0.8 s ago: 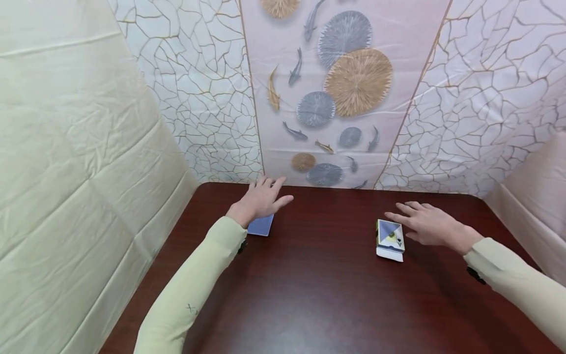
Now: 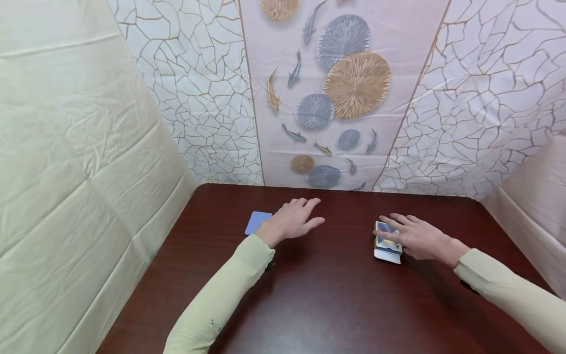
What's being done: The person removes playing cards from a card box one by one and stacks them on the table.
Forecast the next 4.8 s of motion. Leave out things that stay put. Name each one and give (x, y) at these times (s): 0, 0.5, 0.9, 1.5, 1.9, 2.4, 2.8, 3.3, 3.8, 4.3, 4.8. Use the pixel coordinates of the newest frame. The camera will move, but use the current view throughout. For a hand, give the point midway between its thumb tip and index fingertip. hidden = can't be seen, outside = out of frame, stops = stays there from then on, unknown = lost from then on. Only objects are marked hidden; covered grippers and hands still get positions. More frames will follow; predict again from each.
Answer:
playing card box: (387, 242) (387, 243) (383, 244) (381, 246) (379, 244) (377, 238) (374, 231) (369, 227) (366, 225) (359, 223) (351, 222)
left hand: (326, 209) (333, 216) (334, 226) (339, 234) (341, 236) (352, 234) (355, 226) (353, 219) (351, 219) (349, 219) (344, 222)
right hand: (392, 237) (388, 238) (387, 240) (385, 243) (385, 242) (382, 236) (378, 229) (373, 224) (370, 222) (363, 221) (354, 220)

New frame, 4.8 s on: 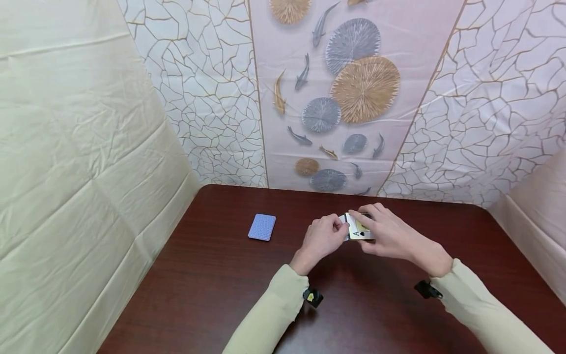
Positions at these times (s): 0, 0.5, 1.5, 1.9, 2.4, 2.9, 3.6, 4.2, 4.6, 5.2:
playing card box: (357, 227) (352, 228) (343, 228) (342, 228) (341, 230) (345, 227) (346, 226) (352, 226) stops
blue-backed playing card: hidden hidden hidden hidden hidden (337, 225) (336, 221) (336, 221) (333, 221) (318, 220)
left hand: (349, 227) (348, 228) (340, 229) (341, 229) (342, 231) (341, 226) (338, 222) (329, 220) (324, 220) (310, 216)
right hand: (360, 225) (353, 227) (346, 224) (346, 219) (348, 218) (350, 216) (351, 214) (358, 213) (361, 212) (363, 215)

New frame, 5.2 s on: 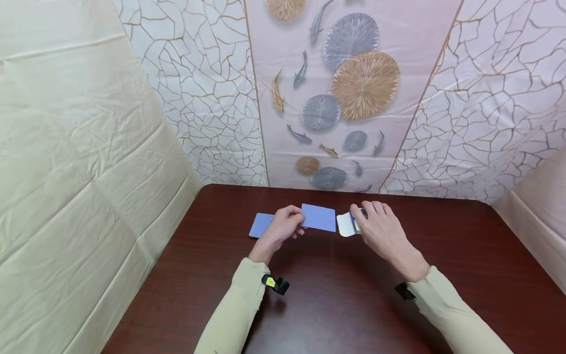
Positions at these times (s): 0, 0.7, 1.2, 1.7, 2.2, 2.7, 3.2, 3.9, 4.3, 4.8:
blue-backed playing card: (318, 218) (293, 212) (278, 211) (273, 210) (269, 208) (267, 210) (266, 215) (264, 223) stops
left hand: (310, 215) (286, 211) (273, 210) (266, 203) (264, 202) (264, 198) (266, 202) (269, 208) stops

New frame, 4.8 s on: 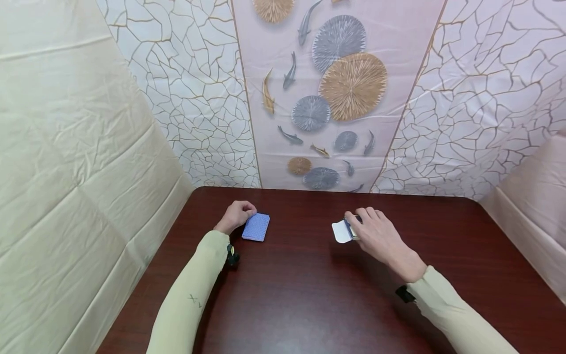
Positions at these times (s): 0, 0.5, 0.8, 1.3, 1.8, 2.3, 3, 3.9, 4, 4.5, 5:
playing card box: (349, 231) (348, 232) (348, 234) (346, 237) (343, 236) (340, 242) (341, 236) (340, 230) (341, 231) stops
left hand: (262, 211) (262, 212) (260, 210) (253, 206) (256, 205) (263, 204) (294, 214) (325, 227) (326, 228) (336, 229) (343, 233)
right hand: (358, 223) (356, 224) (353, 227) (345, 233) (340, 233) (339, 241) (340, 237) (341, 231) stops

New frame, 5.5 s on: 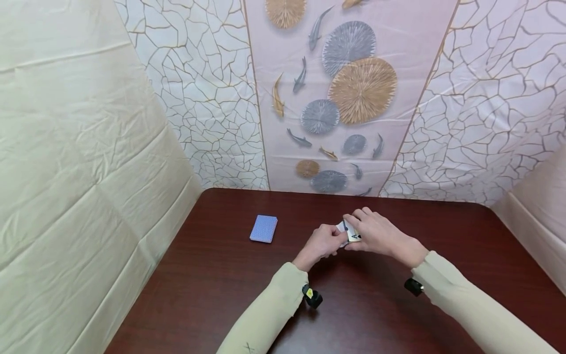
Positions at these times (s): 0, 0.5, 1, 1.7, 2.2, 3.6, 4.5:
playing card box: (352, 232) (353, 232) (356, 229) (359, 228) (360, 227) (363, 228) (368, 229)
blue-backed playing card: hidden (343, 230) (343, 227) (343, 225) (341, 223) (317, 221) (285, 216)
left hand: (350, 239) (349, 236) (344, 229) (340, 225) (335, 223) (308, 210) (284, 200)
right hand: (350, 231) (350, 232) (353, 229) (355, 226) (358, 227) (363, 226) (367, 229)

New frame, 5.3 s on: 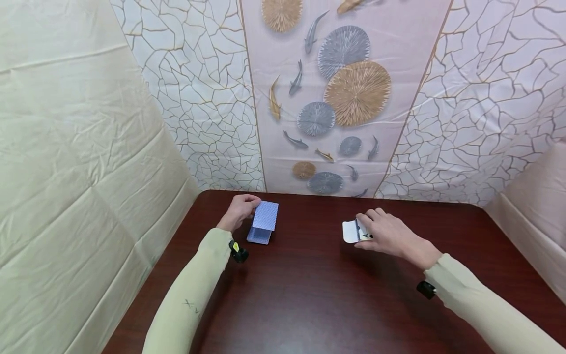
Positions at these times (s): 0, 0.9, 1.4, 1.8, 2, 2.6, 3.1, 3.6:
blue-backed playing card: (265, 215) (258, 224) (258, 227) stops
left hand: (266, 201) (260, 207) (259, 212) stops

